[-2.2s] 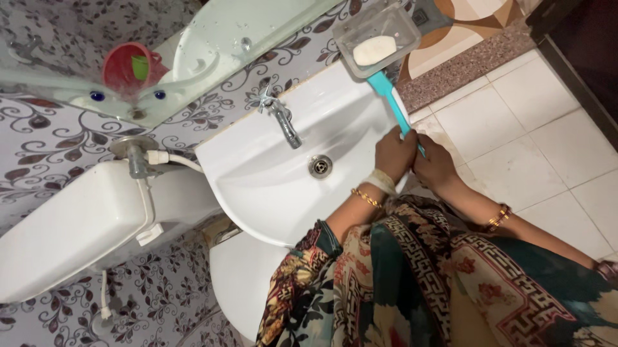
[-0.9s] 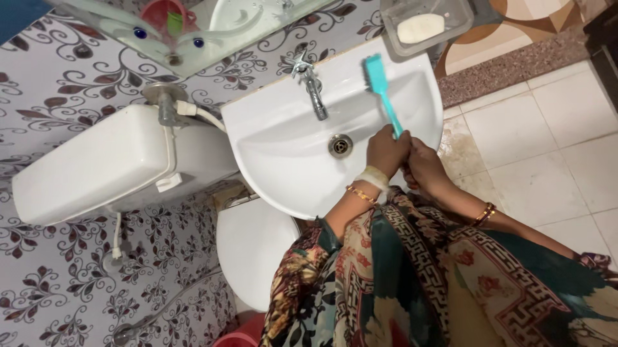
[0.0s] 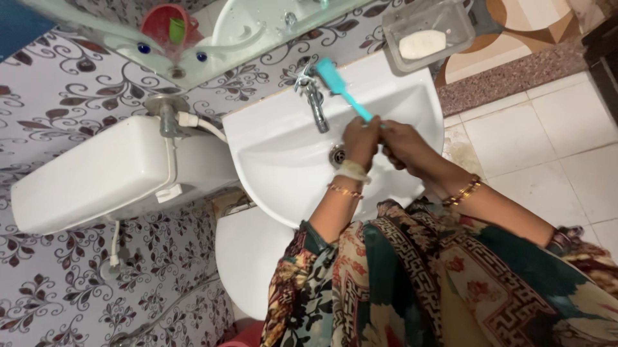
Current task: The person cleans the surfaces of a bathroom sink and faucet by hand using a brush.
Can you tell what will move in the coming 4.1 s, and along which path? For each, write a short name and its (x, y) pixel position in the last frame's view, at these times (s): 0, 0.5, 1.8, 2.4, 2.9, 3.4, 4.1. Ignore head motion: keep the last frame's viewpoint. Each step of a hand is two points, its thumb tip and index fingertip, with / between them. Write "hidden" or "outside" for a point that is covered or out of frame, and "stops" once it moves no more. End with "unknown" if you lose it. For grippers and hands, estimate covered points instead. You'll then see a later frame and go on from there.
turquoise scrub brush: (353, 104) (357, 113) (346, 114) (337, 132) (332, 135) (323, 140) (331, 133)
left hand: (378, 117)/(378, 127) (384, 129)/(381, 137) (371, 126)/(368, 134) (360, 146)/(359, 153) (351, 145)/(348, 152) (339, 153)/(337, 159) (338, 148)/(335, 155)
right hand: (377, 127)/(373, 142) (381, 143)/(373, 135) (373, 140)/(367, 147) (363, 161)/(357, 167) (344, 160)/(342, 169) (335, 161)/(332, 176) (337, 177)/(330, 181)

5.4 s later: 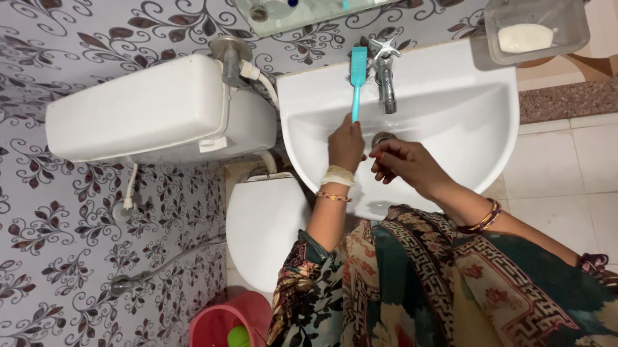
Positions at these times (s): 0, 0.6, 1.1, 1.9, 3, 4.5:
turquoise scrub brush: (355, 104) (309, 117) (299, 99) (304, 121) (303, 119) (366, 126)
left hand: (351, 122)/(354, 118) (312, 135)/(312, 127) (302, 117)/(305, 112) (312, 133)/(319, 136) (321, 125)/(323, 136) (381, 142)/(381, 144)
right hand: (380, 154)/(371, 156) (463, 259)/(437, 238) (349, 286)/(315, 264) (420, 205)/(412, 198) (326, 148)/(327, 158) (385, 169)/(375, 164)

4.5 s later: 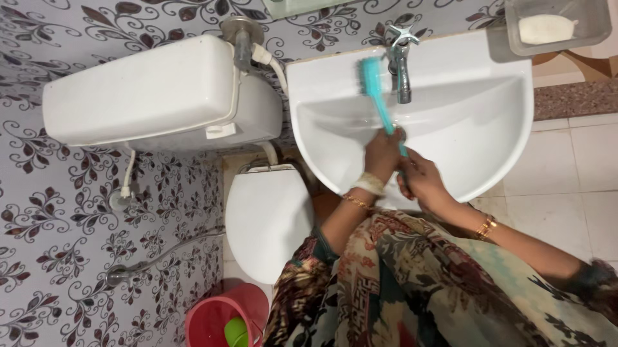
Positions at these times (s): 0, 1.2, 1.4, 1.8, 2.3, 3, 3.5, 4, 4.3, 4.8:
turquoise scrub brush: (383, 113) (389, 103) (384, 95) (342, 98) (354, 97) (326, 104) (324, 113) (355, 103) (338, 107) (383, 99)
left hand: (397, 130)/(397, 133) (391, 119)/(396, 129) (386, 112)/(392, 119) (352, 107)/(356, 122) (363, 110)/(362, 121) (336, 112)/(337, 123) (340, 116)/(345, 128) (371, 108)/(370, 122) (351, 115)/(356, 124) (384, 113)/(391, 116)
right hand: (402, 158)/(391, 153) (389, 149)/(386, 143) (380, 134)/(375, 141) (360, 129)/(353, 132) (363, 139)/(356, 136) (347, 137)/(340, 140) (356, 133)/(350, 144) (377, 136)/(367, 144) (364, 139)/(357, 139) (388, 139)/(386, 144)

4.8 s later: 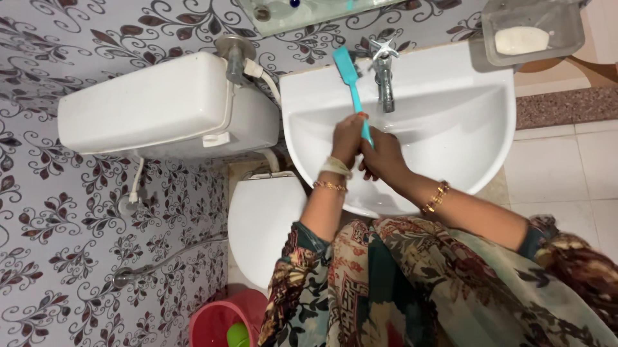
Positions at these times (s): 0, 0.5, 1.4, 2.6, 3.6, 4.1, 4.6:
turquoise scrub brush: (357, 101) (363, 100) (414, 98) (477, 83) (503, 79) (525, 83) (507, 83)
left hand: (361, 115)/(369, 117) (366, 112)/(378, 114) (429, 115)/(429, 129) (485, 111)/(484, 106) (524, 96)/(514, 88) (543, 105)/(541, 96) (516, 103)/(510, 103)
right hand: (361, 140)/(360, 145) (372, 139)/(371, 142) (437, 132)/(428, 143) (491, 124)/(481, 122) (522, 115)/(517, 107) (538, 121)/(532, 115) (516, 118)/(505, 114)

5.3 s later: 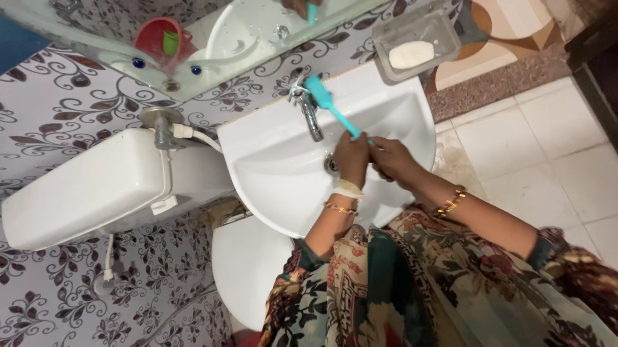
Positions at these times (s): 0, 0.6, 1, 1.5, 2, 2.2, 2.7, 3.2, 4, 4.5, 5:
turquoise scrub brush: (343, 119) (338, 118) (381, 103) (405, 103) (389, 104) (399, 118) (403, 115) (353, 121) (351, 116) (351, 118) (336, 122)
left hand: (368, 134)/(365, 135) (361, 133)/(359, 133) (400, 120)/(398, 121) (423, 120)/(422, 127) (408, 120)/(407, 127) (415, 140)/(417, 146) (420, 134)/(421, 140) (372, 137)/(373, 138) (364, 135)/(361, 138) (367, 139)/(368, 143) (350, 154)/(349, 146)
right hand: (373, 143)/(362, 148) (364, 144)/(357, 149) (402, 137)/(395, 142) (425, 136)/(416, 142) (407, 136)/(402, 143) (415, 154)/(411, 153) (418, 146)/(413, 147) (377, 153)/(370, 156) (366, 148)/(357, 153) (374, 152)/(363, 153) (353, 167)/(344, 160)

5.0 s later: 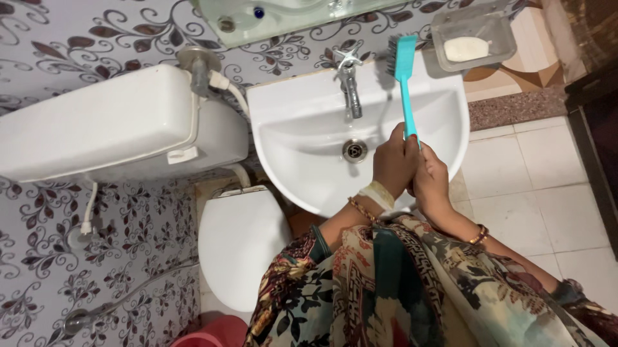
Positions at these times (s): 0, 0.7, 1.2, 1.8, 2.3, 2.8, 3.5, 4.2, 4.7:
turquoise scrub brush: (407, 102) (298, 124) (279, 123) (268, 120) (279, 128) (338, 121) (310, 138) (283, 141) (283, 123)
left hand: (412, 138)/(409, 131) (318, 139)/(324, 139) (297, 138)/(301, 136) (286, 138)/(290, 136) (299, 141)/(304, 141) (346, 142)/(349, 146) (328, 155)/(328, 152) (303, 152)/(309, 153) (298, 134)/(304, 137)
right hand: (415, 151)/(405, 143) (324, 154)/(316, 155) (303, 149)/(300, 156) (298, 146)/(290, 148) (306, 152)/(300, 156) (351, 158)/(342, 160) (335, 170)/(326, 168) (310, 165)/(310, 174) (304, 143)/(305, 156)

